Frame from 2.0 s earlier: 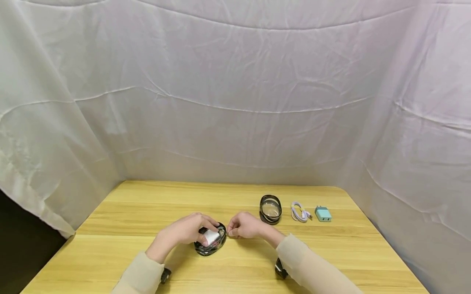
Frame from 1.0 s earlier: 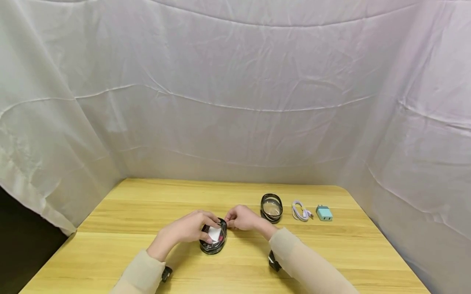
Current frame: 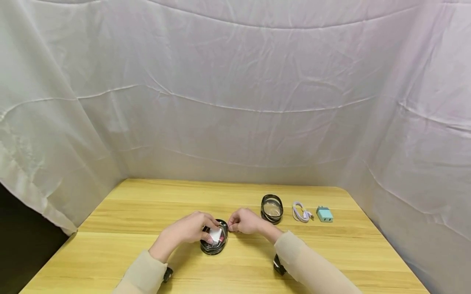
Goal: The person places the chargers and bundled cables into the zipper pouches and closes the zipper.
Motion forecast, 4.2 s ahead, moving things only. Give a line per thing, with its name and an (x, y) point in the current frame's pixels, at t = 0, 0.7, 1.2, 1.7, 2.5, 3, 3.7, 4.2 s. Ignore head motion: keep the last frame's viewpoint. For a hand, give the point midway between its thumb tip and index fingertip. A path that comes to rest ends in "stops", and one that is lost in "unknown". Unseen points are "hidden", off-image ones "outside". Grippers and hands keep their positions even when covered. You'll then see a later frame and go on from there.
black-rimmed clear zipper pouch with white charger: (214, 237) (214, 237) (214, 238) (214, 237) (209, 231) (191, 209) (179, 200) (179, 200)
left hand: (216, 236) (216, 237) (217, 237) (218, 228) (209, 229) (190, 208) (178, 199) (184, 191)
right hand: (232, 230) (232, 234) (231, 234) (228, 225) (215, 227) (199, 206) (187, 196) (200, 186)

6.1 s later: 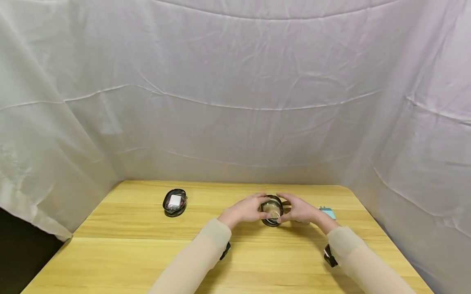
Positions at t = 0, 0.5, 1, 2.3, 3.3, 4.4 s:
black-rimmed clear zipper pouch: (272, 210) (269, 213) (248, 226) (222, 248) stops
left hand: (272, 206) (268, 213) (248, 226) (224, 246) (231, 246) (230, 241)
right hand: (278, 206) (275, 211) (256, 222) (252, 215) (309, 210) (300, 212)

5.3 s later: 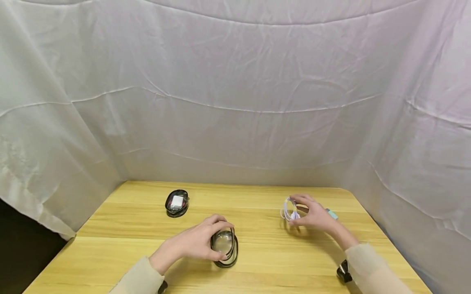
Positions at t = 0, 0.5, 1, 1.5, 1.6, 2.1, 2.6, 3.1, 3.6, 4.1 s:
black-rimmed clear zipper pouch: (224, 247) (225, 244) (228, 243) (231, 241) (232, 241) stops
coiled white USB cable: (291, 212) (278, 215) (264, 222) (255, 230) (253, 231) (247, 236) (243, 240) (241, 241) (239, 242) (239, 244)
left hand: (232, 242) (232, 239) (233, 237) (236, 236) (236, 235) (240, 233) stops
right hand: (291, 210) (279, 213) (265, 221) (255, 228) (253, 229) (246, 234) (243, 238) (239, 242) (237, 243) (241, 243)

